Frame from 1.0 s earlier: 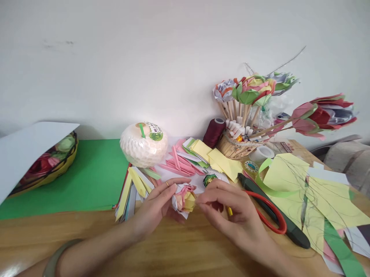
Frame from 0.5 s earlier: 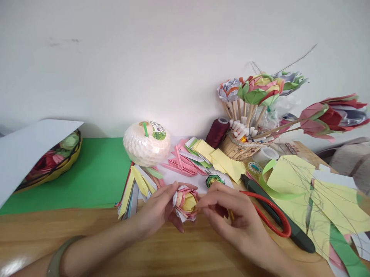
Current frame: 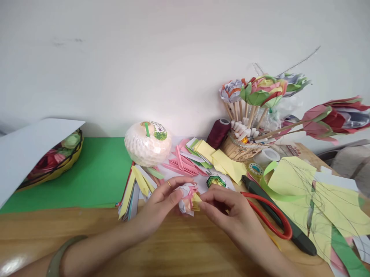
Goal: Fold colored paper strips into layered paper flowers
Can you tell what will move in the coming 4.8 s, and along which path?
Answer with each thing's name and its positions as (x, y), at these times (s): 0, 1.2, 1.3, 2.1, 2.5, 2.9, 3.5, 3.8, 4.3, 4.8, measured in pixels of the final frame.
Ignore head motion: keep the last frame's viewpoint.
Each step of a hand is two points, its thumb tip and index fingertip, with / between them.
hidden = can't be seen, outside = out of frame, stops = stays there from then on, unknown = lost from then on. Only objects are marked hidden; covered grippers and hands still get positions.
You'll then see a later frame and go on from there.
left hand: (183, 189)/(191, 182) (185, 194)/(188, 181) (186, 194)/(189, 181) (186, 196)/(187, 183) (186, 194)/(188, 182) (186, 195)/(188, 182) (186, 194)/(188, 182) (187, 196)/(188, 183) (189, 201)/(188, 185) (188, 199)/(187, 184)
right hand: (199, 200)/(196, 211) (205, 196)/(197, 207) (206, 197)/(198, 204) (201, 195)/(201, 211) (200, 195)/(197, 205) (200, 195)/(199, 204) (205, 200)/(199, 207) (207, 199)/(198, 207) (205, 196)/(198, 202) (201, 192)/(207, 213)

